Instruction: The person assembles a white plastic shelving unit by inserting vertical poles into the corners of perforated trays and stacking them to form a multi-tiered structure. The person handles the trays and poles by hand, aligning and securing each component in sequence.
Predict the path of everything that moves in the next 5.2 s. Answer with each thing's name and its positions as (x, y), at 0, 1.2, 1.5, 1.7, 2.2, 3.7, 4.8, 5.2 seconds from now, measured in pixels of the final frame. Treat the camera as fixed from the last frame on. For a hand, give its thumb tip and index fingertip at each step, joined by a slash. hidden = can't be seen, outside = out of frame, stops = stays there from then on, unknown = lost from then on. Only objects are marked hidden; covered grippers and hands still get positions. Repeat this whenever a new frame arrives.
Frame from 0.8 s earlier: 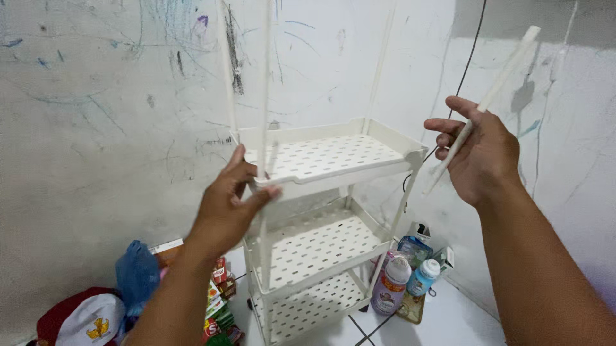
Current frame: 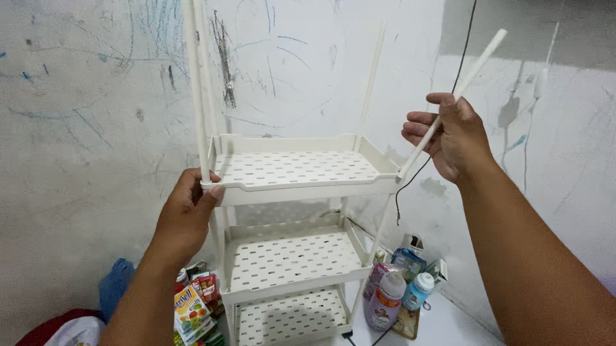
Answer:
white plastic pole: (450, 104) (415, 90) (418, 93) (415, 87) (415, 87) hidden (447, 117) (444, 129)
white tiered shelving unit: (296, 226) (296, 229) (296, 232) (303, 239) stops
left hand: (220, 187)/(220, 181) (215, 186)/(216, 179) (215, 194)/(215, 183) (215, 196)/(212, 184) (217, 207)/(212, 194) (229, 217)/(216, 200) (327, 246)/(319, 186) (327, 235)/(327, 192)
right hand: (451, 94)/(434, 100) (415, 102)/(409, 116) (411, 108)/(402, 123) (445, 61)/(449, 59) outside/(145, 17) (196, 8)/(203, 47) (470, 55)/(432, 94) (471, 53)/(451, 101)

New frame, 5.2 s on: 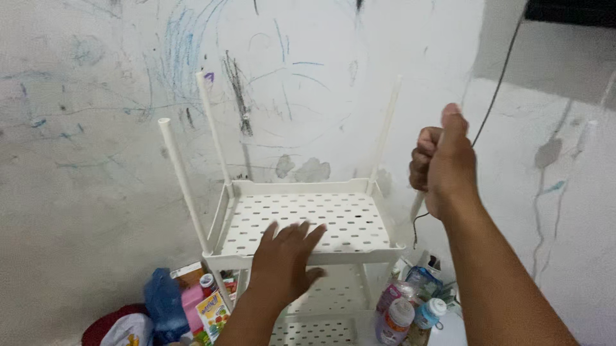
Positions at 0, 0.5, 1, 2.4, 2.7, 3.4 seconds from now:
white plastic pole: (424, 185) (419, 172) (419, 172) hidden hidden hidden
left hand: (317, 269)/(319, 226) (215, 213)/(196, 201) (208, 235)/(207, 205) (131, 271)/(138, 248) (52, 338)/(64, 320) outside
right hand: (458, 106)/(437, 153) (365, 134)/(369, 134) (360, 154)/(361, 173) unknown

